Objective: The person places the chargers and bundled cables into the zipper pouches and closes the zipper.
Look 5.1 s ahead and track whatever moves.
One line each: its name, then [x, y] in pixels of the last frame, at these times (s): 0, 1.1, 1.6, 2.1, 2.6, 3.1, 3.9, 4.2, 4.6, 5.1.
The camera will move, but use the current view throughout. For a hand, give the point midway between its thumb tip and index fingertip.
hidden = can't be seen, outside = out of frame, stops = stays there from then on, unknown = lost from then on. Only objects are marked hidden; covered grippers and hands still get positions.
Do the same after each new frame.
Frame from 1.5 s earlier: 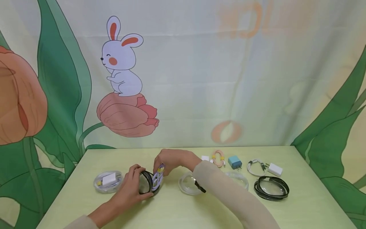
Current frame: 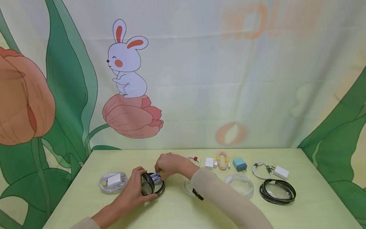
lavender bundled cable with yellow tie: [156, 178] [157, 185] [158, 185] [158, 185] [158, 185] [158, 185] hidden hidden hidden hidden
pink charger: hidden [173, 157] [173, 158] [173, 158] [173, 158] [167, 162] [156, 176] [151, 183] [152, 182] [157, 179]
right hand: [159, 170] [156, 171] [168, 149] [169, 153] [170, 152] [165, 156] [155, 174] [156, 176] [157, 172] [163, 162]

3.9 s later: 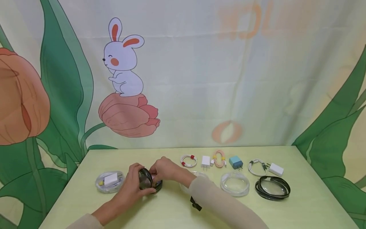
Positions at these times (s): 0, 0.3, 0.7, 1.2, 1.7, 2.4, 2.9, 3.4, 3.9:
pink charger: [153, 175] [148, 181] [149, 180] [153, 177] stops
left hand: [149, 170] [150, 169] [152, 168] [154, 171] [149, 179] [155, 173] [155, 168] stops
right hand: [152, 173] [153, 175] [154, 171] [160, 160] [164, 168] [163, 173] [163, 170] [164, 166] [162, 171]

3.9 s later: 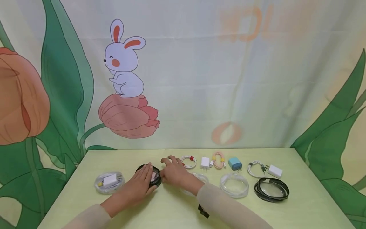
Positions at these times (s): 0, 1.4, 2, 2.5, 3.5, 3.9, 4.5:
left hand: [153, 169] [153, 171] [150, 168] [153, 171] [153, 173] [148, 178] [165, 172]
right hand: [162, 172] [161, 171] [157, 173] [161, 169] [157, 175] [169, 165] [190, 157]

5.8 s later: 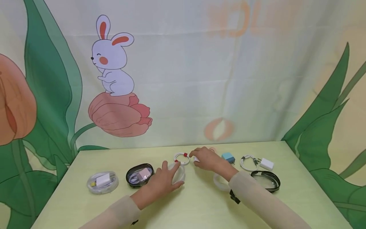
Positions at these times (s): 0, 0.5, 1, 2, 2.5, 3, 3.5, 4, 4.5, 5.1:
white coiled cable with red ties: [182, 158] [182, 158] [182, 158] [180, 159] [178, 159] [182, 155] [184, 157] [182, 172] [181, 175] [180, 175]
right hand: [187, 155] [186, 153] [184, 152] [179, 157] [178, 157] [180, 153] [182, 155] [181, 167] [182, 168] [176, 164]

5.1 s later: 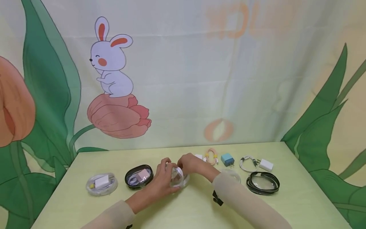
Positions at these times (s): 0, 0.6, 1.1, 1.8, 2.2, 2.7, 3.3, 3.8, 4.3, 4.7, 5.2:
white square charger: [198, 157] [198, 159] [194, 162] [193, 162] [193, 159] [192, 158] [187, 163] [181, 173] stops
right hand: [176, 166] [193, 153] [188, 158] [188, 159] [186, 156] [186, 156] [182, 160] [179, 163] [178, 159] [186, 160] [187, 174]

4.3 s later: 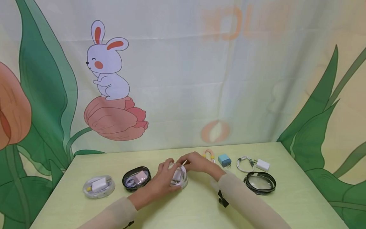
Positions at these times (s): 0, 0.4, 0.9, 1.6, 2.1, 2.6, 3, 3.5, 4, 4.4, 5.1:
right hand: [175, 161] [184, 161] [184, 175] [185, 169] [184, 169] [186, 164] [185, 166] [185, 164] [184, 167] stops

